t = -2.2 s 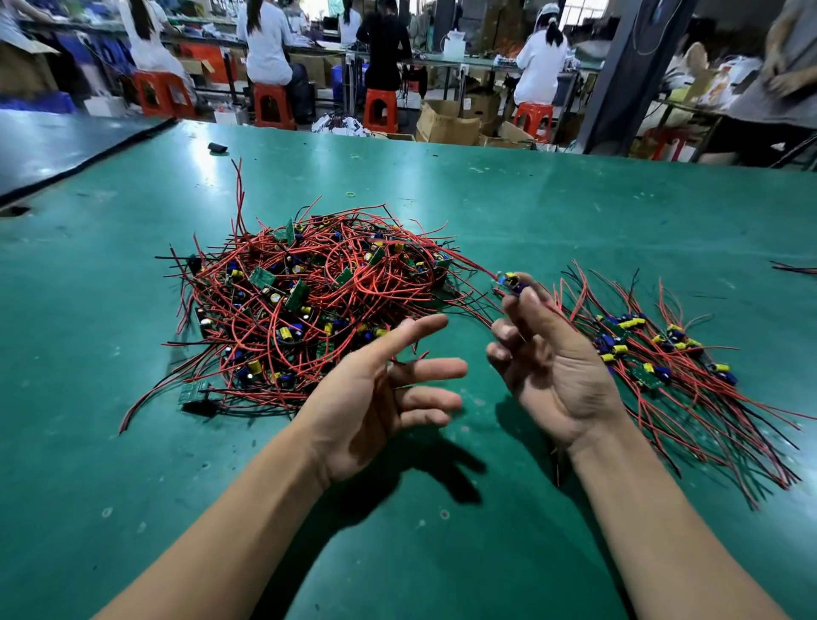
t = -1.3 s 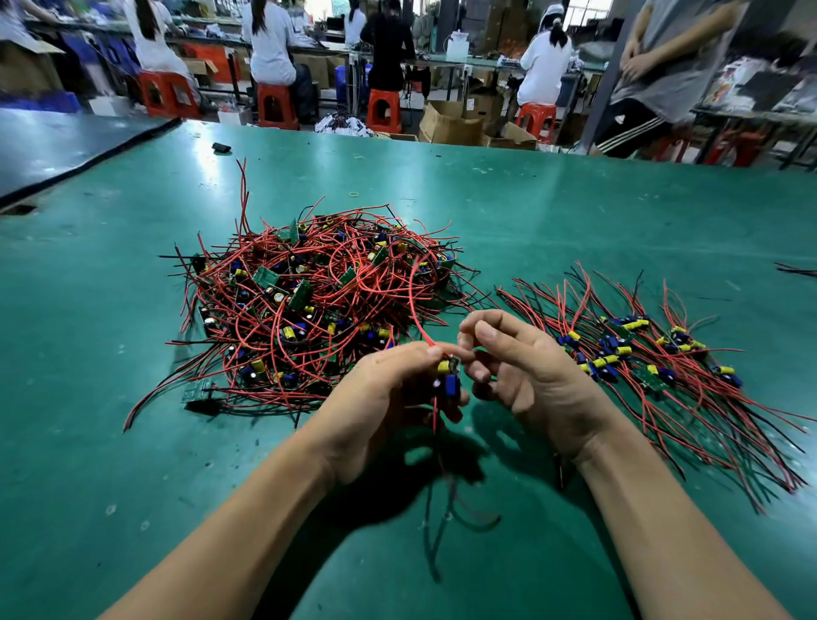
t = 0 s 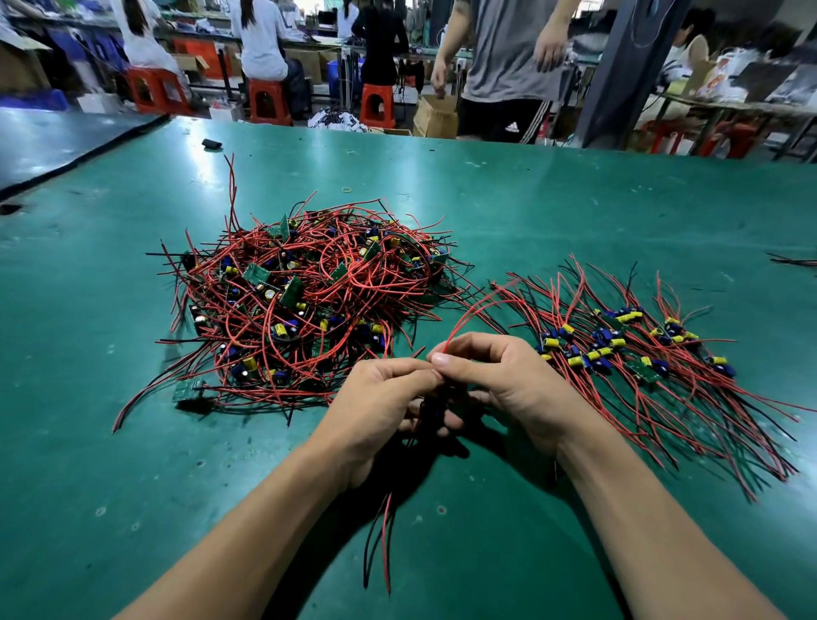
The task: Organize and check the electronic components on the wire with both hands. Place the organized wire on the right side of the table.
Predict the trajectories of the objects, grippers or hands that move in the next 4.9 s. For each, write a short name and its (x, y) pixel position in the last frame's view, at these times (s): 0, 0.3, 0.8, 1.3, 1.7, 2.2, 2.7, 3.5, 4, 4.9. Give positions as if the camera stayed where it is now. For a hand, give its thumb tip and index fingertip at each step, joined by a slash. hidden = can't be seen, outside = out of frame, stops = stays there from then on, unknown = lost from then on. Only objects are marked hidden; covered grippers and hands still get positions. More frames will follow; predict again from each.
small circuit board with red wires: (434, 403) (429, 404) (439, 420) (439, 419) (440, 422) (431, 398) (434, 412) (445, 366) (480, 359) (543, 348)
small circuit board with red wires: (378, 330) (378, 330) (378, 330) (378, 330) (378, 330) (378, 330) (378, 330) (378, 330) (378, 330) (418, 360)
left hand: (440, 378)/(461, 384) (439, 379)/(456, 392) (453, 397)/(459, 415) (456, 397)/(461, 415) (454, 399)/(462, 416) (438, 375)/(453, 385) (453, 390)/(462, 409) (412, 329)/(439, 339) (414, 343)/(433, 365) (482, 375)/(489, 429)
right hand: (434, 362)/(427, 364) (425, 356)/(426, 373) (478, 317)/(478, 333) (496, 308)/(504, 332) (500, 301)/(509, 334) (433, 345)/(426, 364) (504, 305)/(499, 326) (428, 362)/(443, 353) (483, 329)/(487, 317) (431, 372)/(411, 338)

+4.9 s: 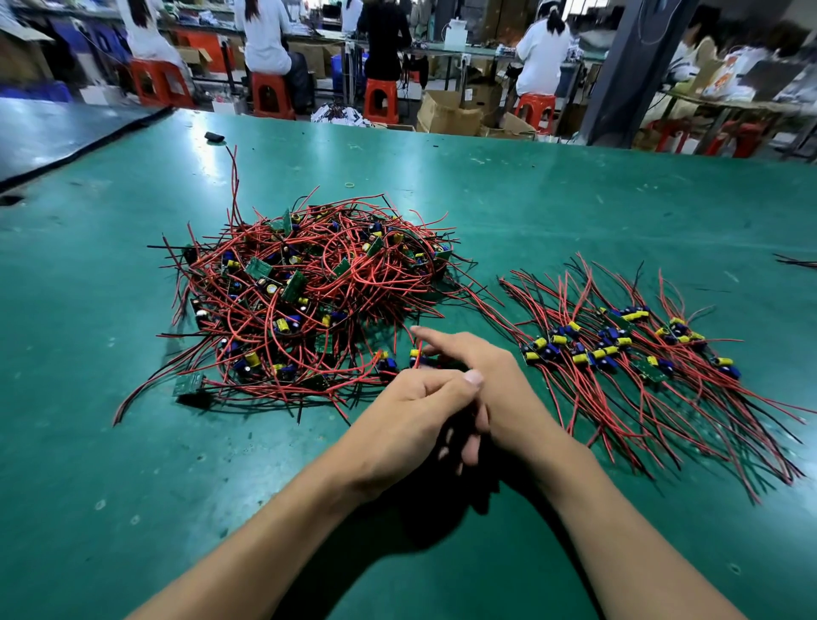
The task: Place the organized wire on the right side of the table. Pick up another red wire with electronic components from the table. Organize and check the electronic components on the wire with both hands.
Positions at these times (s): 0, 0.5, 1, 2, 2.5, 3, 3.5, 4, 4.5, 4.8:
small circuit board with red wires: (421, 357) (428, 354) (471, 319) (438, 359) (440, 376) (440, 387) (442, 395) (447, 411) (445, 415) (441, 402)
left hand: (485, 372)/(491, 427) (479, 389)/(472, 422) (419, 341)/(426, 338) (435, 344)/(434, 344) (444, 365)/(460, 364) (445, 368)/(464, 371) (451, 368)/(460, 378) (459, 385)/(465, 396) (462, 389)/(467, 398) (449, 376)/(457, 387)
right hand: (433, 369)/(414, 335) (436, 382)/(411, 344) (514, 287)/(503, 291) (459, 319)/(456, 317) (438, 335)/(448, 357) (433, 341)/(436, 343) (443, 331)/(432, 351) (493, 303)/(478, 325) (504, 305)/(505, 318) (484, 298)/(458, 330)

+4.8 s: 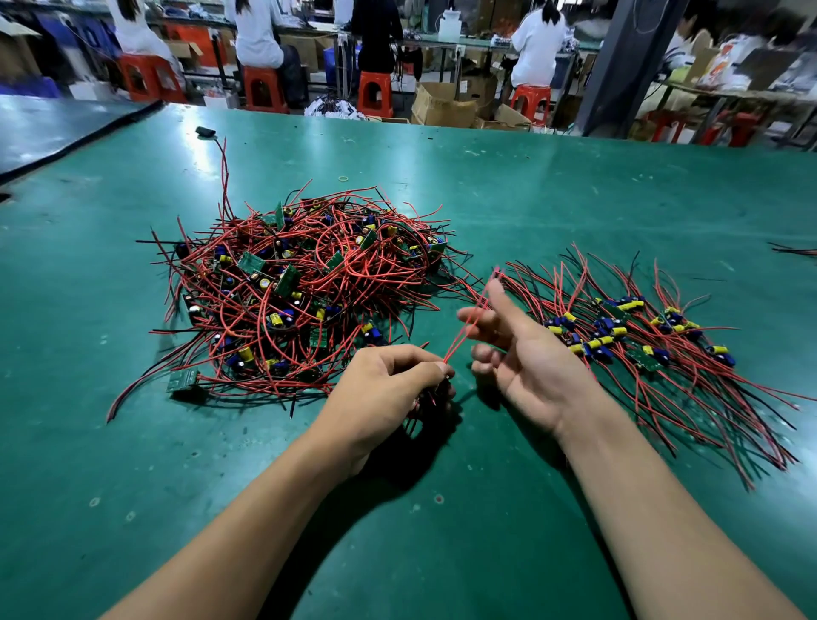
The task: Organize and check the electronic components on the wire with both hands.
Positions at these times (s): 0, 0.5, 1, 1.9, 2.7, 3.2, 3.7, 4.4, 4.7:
small circuit board with red wires: (434, 394) (427, 388) (431, 400) (424, 369) (462, 281) (408, 327) (444, 373) (435, 385) (425, 383)
left hand: (443, 368)/(451, 379) (439, 359)/(447, 372) (447, 372)/(455, 384) (417, 328)/(421, 322) (418, 313)/(439, 325) (406, 321)/(423, 328) (440, 362)/(451, 364) (439, 365)/(439, 367) (434, 357)/(445, 364)
right hand: (477, 290)/(452, 322) (436, 320)/(432, 347) (504, 291)/(488, 314) (422, 365)/(413, 350) (453, 307)/(483, 285) (438, 334)/(434, 327) (431, 331)/(423, 347) (427, 340)/(417, 350) (425, 332)/(417, 332)

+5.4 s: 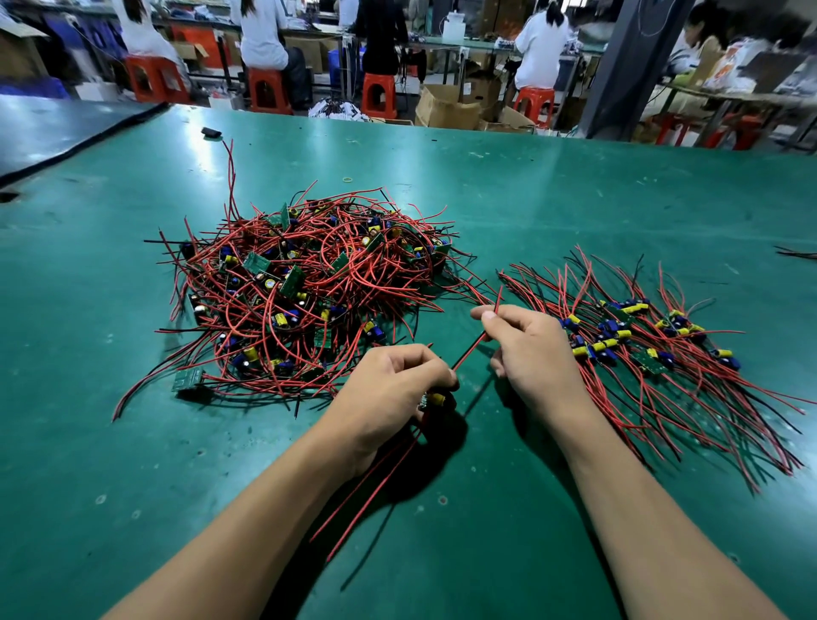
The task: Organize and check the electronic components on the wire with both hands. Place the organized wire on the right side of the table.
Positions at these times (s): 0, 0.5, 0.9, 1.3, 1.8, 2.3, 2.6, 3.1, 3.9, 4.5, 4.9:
small circuit board with red wires: (434, 399) (436, 388) (435, 396) (438, 404) (437, 404) (441, 394) (443, 378) (475, 336) (511, 341) stops
small circuit board with red wires: (374, 330) (374, 330) (374, 330) (374, 330) (374, 330) (374, 330) (374, 330) (374, 330) (417, 324) (450, 320) (455, 358)
left hand: (454, 378)/(459, 390) (447, 361)/(455, 379) (444, 371)/(455, 387) (456, 381)/(462, 395) (456, 380)/(460, 396) (448, 355)/(455, 378) (410, 318)/(445, 350) (429, 334)/(442, 334) (484, 378)/(462, 410) (435, 339)/(463, 365) (448, 343)/(462, 356)
right hand: (486, 313)/(468, 317) (438, 326)/(423, 347) (439, 350)/(424, 361) (481, 321)/(464, 324) (495, 312)/(484, 314) (504, 295)/(488, 311) (494, 301)/(476, 317) (461, 343)/(468, 322) (455, 386)/(415, 337) (474, 320)/(452, 311) (460, 335)/(435, 313)

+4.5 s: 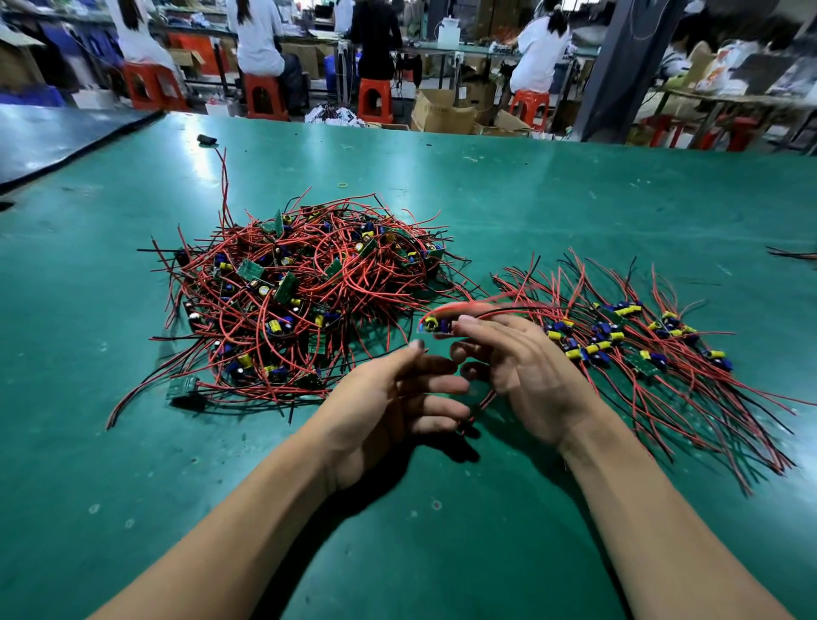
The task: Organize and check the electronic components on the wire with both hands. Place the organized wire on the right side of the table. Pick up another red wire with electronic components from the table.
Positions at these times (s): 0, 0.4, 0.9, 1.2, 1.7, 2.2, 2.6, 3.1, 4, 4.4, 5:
small circuit board with red wires: (438, 326) (443, 363) (441, 390) (432, 414) (427, 416) (427, 417) (425, 409) (429, 418) (410, 390) (403, 391) (436, 315)
left hand: (427, 344)/(455, 370) (438, 348)/(453, 360) (441, 379)/(456, 380) (447, 384)/(453, 392) (456, 393)/(457, 402) (451, 392)/(457, 404) (438, 380)/(449, 391) (453, 391)/(458, 404) (436, 355)/(429, 345) (438, 361)/(424, 331) (423, 334)/(436, 321)
right hand: (464, 325)/(442, 316) (450, 340)/(425, 318) (450, 353)/(451, 355) (441, 363)/(437, 363) (458, 332)/(467, 341) (490, 305)/(499, 319) (427, 359)/(428, 374) (505, 301)/(493, 321) (438, 363)/(418, 345) (429, 389)/(406, 356) (427, 341)/(444, 314)

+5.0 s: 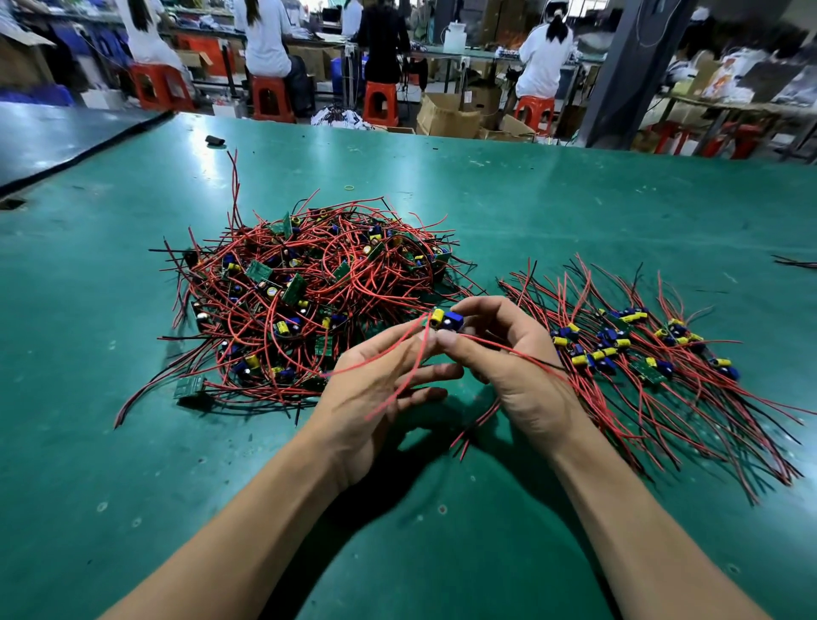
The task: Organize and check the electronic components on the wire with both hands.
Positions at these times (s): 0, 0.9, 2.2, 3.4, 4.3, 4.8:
small circuit board with red wires: (446, 320) (440, 381) (442, 410) (441, 422) (438, 421) (435, 413)
left hand: (432, 338)/(445, 325) (446, 366)/(421, 345) (448, 397)/(451, 382) (456, 403)/(455, 401) (452, 402)/(457, 407) (446, 383)/(455, 395)
right hand: (436, 345)/(453, 318) (435, 355)/(429, 350) (441, 337)/(456, 351) (427, 366)/(427, 367) (492, 316)/(489, 323) (427, 359)/(422, 375)

